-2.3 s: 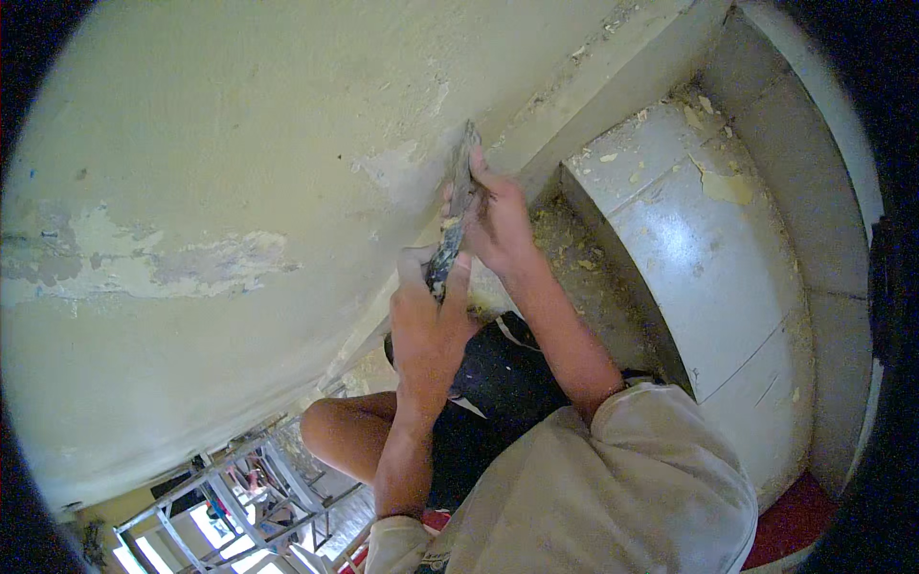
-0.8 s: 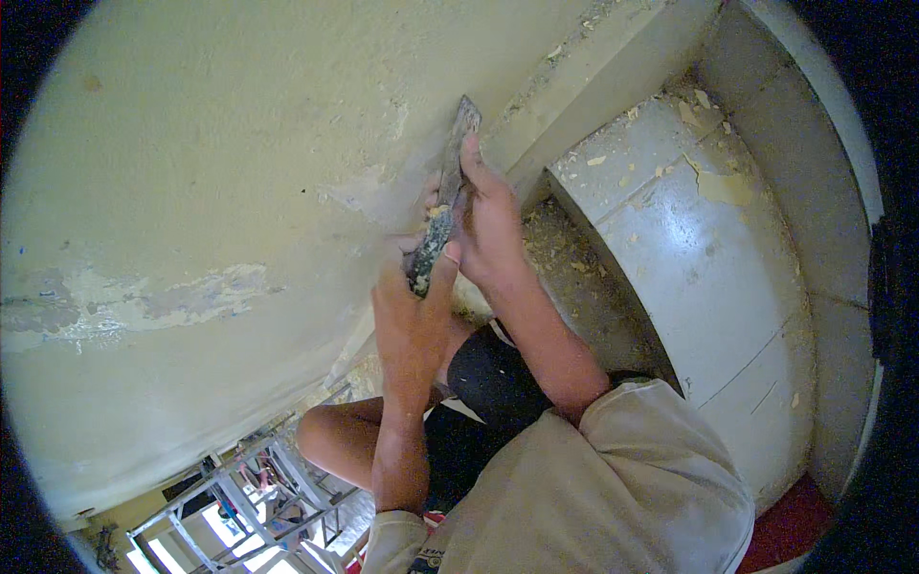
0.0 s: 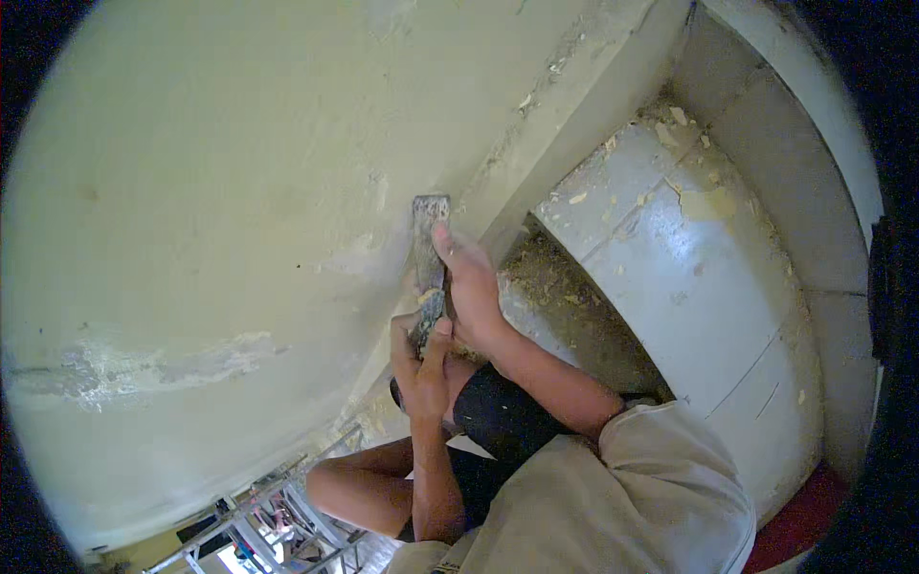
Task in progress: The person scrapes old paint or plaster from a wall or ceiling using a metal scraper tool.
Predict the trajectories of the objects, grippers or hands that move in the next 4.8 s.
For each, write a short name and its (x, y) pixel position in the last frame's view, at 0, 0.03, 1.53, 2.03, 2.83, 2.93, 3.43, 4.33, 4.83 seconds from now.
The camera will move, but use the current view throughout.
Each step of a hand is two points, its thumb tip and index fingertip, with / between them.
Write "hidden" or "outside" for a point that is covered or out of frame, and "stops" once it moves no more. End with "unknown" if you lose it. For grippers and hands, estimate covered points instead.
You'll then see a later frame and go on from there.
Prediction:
metal paint scraper with black and yellow handle: (429, 274) (430, 266) (456, 202) (460, 236) (466, 214) (462, 208) (470, 201) (495, 217) (449, 191)
left hand: (444, 305)/(430, 297) (444, 304)/(429, 297) (475, 263)/(458, 271) (472, 285)/(466, 291) (482, 264)/(470, 269) (478, 262)/(467, 267) (450, 275)/(465, 259) (468, 190)/(477, 191) (434, 179)/(423, 174)
right hand: (449, 209)/(429, 226) (449, 210)/(428, 226) (466, 150)/(440, 170) (465, 180)/(444, 201) (479, 151)/(453, 172) (476, 152)/(451, 173) (457, 176)/(481, 185) (516, 253)/(531, 249) (484, 224)/(503, 208)

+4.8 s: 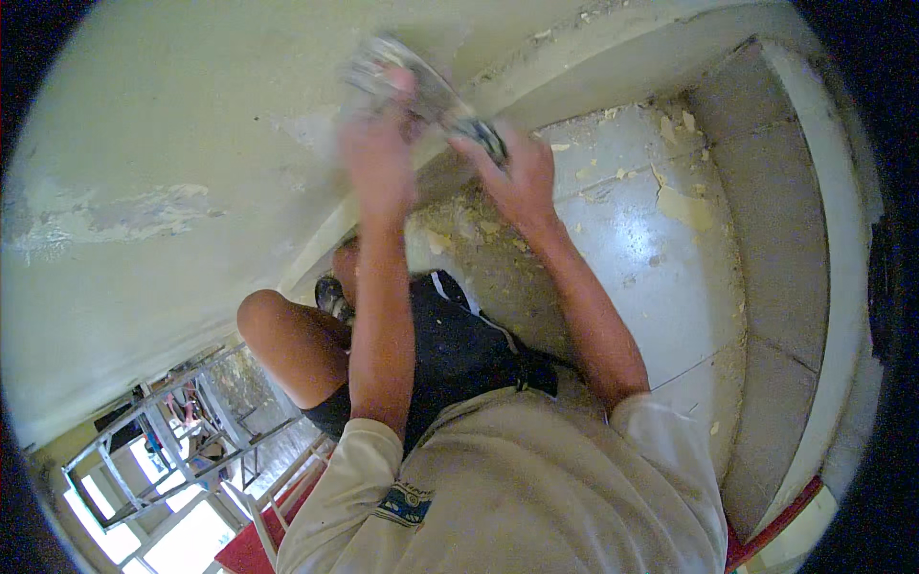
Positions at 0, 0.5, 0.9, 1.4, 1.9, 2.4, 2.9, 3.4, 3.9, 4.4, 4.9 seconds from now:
metal paint scraper with black and yellow handle: (438, 103) (448, 134) (486, 132) (481, 114) (497, 121) (500, 135) (499, 118) (492, 121) (481, 104) (451, 129) (479, 106)
left hand: (427, 84)/(418, 79) (439, 97)/(436, 106) (454, 91)/(461, 96) (447, 69)/(455, 71) (464, 75)/(474, 81) (463, 80)/(464, 82) (475, 67)/(482, 78) (473, 65)/(475, 79) (467, 48)/(467, 65) (459, 62)/(456, 76) (466, 53)/(464, 69)
right hand: (461, 145)/(485, 139) (438, 165)/(445, 183) (528, 193)/(529, 203) (529, 170)/(533, 191) (536, 179)/(535, 191) (534, 195)/(531, 198) (531, 182)/(523, 185) (522, 183)/(521, 194) (500, 173)/(485, 185) (464, 184)/(441, 186) (491, 163)/(490, 160)

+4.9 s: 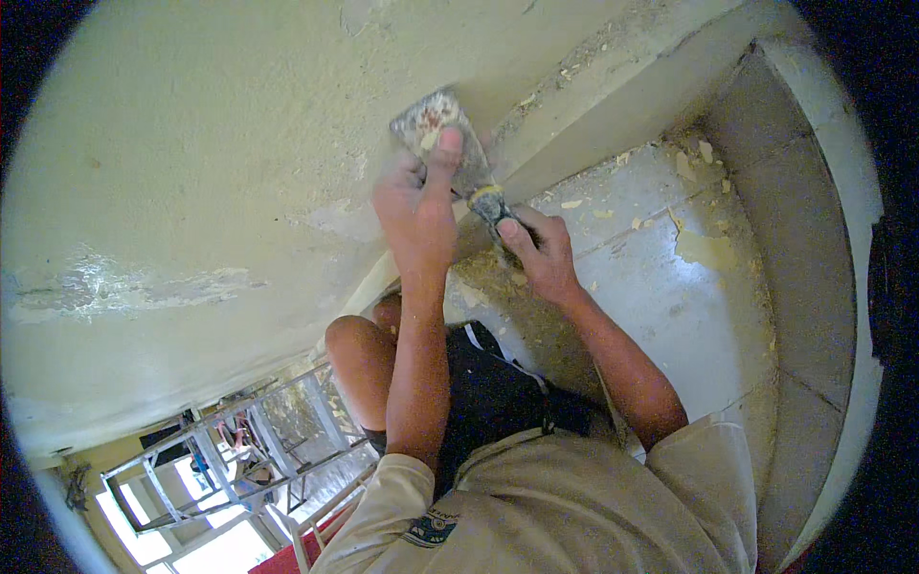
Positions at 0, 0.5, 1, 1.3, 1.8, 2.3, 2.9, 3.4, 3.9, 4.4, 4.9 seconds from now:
metal paint scraper with black and yellow handle: (475, 178) (513, 178) (506, 186) (496, 173) (508, 182) (510, 184) (511, 183) (516, 186) (489, 196) (503, 185) (511, 189)
left hand: (447, 135)/(454, 145) (461, 146)/(477, 152) (458, 149)/(470, 161) (447, 133)/(465, 144) (458, 156)/(470, 149) (404, 346)/(362, 325) (411, 419)/(361, 401) (453, 165)/(469, 161) (404, 183)/(423, 171) (456, 155)/(486, 155) (456, 159)/(482, 153)
right hand: (496, 230)/(499, 224) (582, 219)/(566, 219) (556, 228)/(550, 234) (536, 213)/(536, 225) (554, 215)/(560, 222) (546, 217)/(560, 228) (547, 213)/(561, 228) (572, 211)/(560, 212) (527, 229)/(516, 227) (555, 221)/(550, 217) (560, 208)/(552, 215)

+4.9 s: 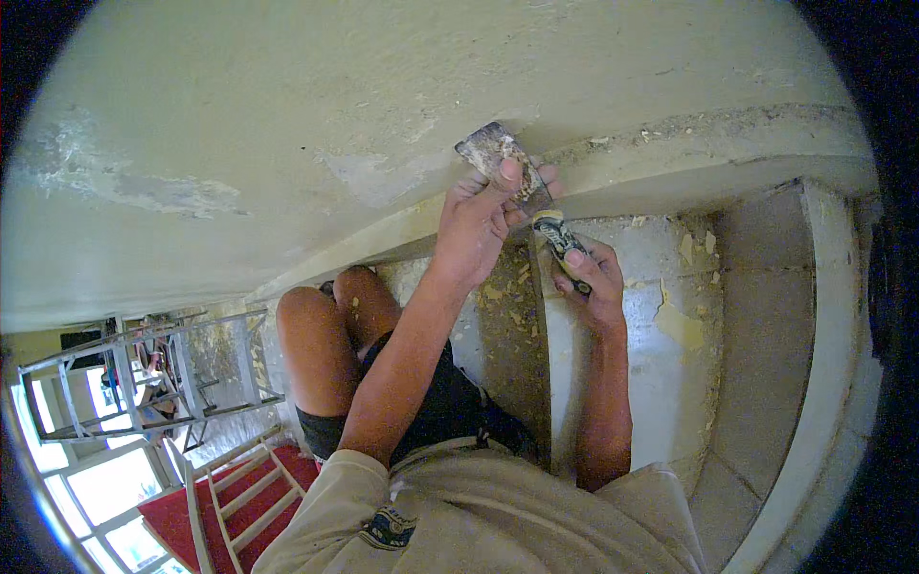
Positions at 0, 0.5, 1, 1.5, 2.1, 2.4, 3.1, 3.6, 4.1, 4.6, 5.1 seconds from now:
metal paint scraper with black and yellow handle: (538, 207) (537, 204) (526, 203) (490, 191) (478, 221) (477, 225) (465, 221) (462, 220) (426, 239) stops
left hand: (505, 158)/(527, 162) (508, 159)/(527, 159) (499, 156)/(517, 155) (474, 143)/(487, 139) (474, 175)/(487, 180) (472, 180)/(483, 181) (457, 178)/(466, 180) (454, 178)/(464, 186) (427, 198)/(432, 208) (421, 194)/(429, 204) (429, 193)/(440, 204)
right hand: (575, 242)/(560, 244) (575, 246)/(551, 261) (559, 243)/(540, 261) (528, 230)/(497, 248) (489, 240)/(482, 264) (490, 245)/(476, 276) (473, 250)/(460, 253) (469, 249)/(472, 254) (411, 273)/(423, 275) (429, 251)/(421, 283) (437, 250)/(437, 283)

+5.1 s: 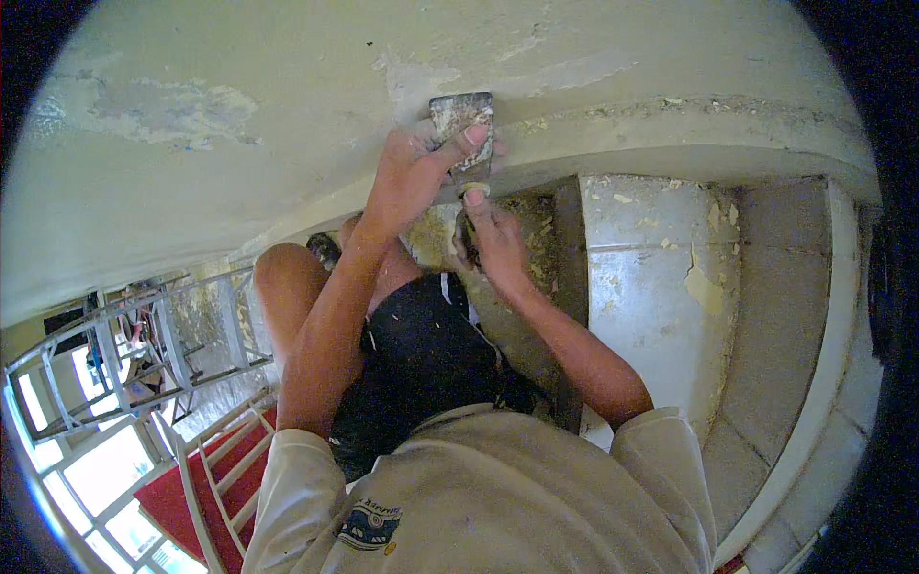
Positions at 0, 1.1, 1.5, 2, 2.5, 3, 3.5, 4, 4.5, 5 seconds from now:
metal paint scraper with black and yellow handle: (470, 175) (467, 164) (479, 174) (464, 174) (460, 180) (469, 181) (488, 159) (502, 166) (498, 169) (491, 176)
left hand: (485, 129)/(488, 144) (483, 128)/(476, 137) (490, 129)/(482, 142) (478, 132)/(479, 143) (475, 135)/(476, 147) (482, 121)/(479, 131) (514, 105)/(508, 126) (516, 119)/(517, 135) (515, 120)/(504, 133) (508, 134)/(490, 145)
right hand: (471, 195)/(465, 233) (466, 192)/(451, 215) (474, 194)/(463, 235) (462, 196)/(453, 236) (458, 199)/(448, 238) (465, 190)/(448, 216) (480, 178)/(466, 202) (494, 185)/(485, 224) (492, 184)/(485, 230) (478, 197)/(467, 223)

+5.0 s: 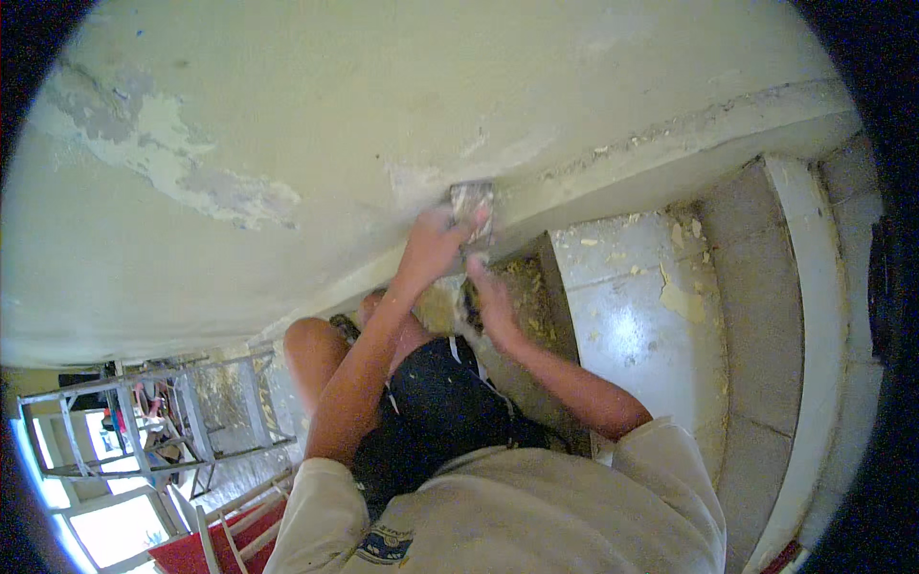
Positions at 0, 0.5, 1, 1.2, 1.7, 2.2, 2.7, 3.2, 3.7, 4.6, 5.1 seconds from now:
metal paint scraper with black and yellow handle: (475, 243) (466, 250) (482, 237) (451, 256) (450, 255) (465, 249) (467, 241) (465, 237) (446, 259) (447, 264) (438, 263)
left hand: (481, 206)/(470, 218) (423, 267)/(404, 264) (441, 254)/(439, 240) (439, 226)/(444, 235) (419, 216)/(436, 232) (435, 231)/(450, 229) (435, 225)/(451, 220) (424, 223)/(442, 220) (420, 236)/(422, 238) (448, 228)/(438, 228) (445, 299)/(427, 273)
right hand: (467, 262)/(463, 287) (460, 274)/(479, 263) (467, 273)/(478, 263) (449, 288)/(458, 285) (449, 283)/(458, 291) (469, 271)/(481, 266) (486, 263)/(495, 265) (480, 257)/(494, 248) (439, 285)/(454, 294) (454, 248)/(431, 271) (448, 246)/(426, 260)

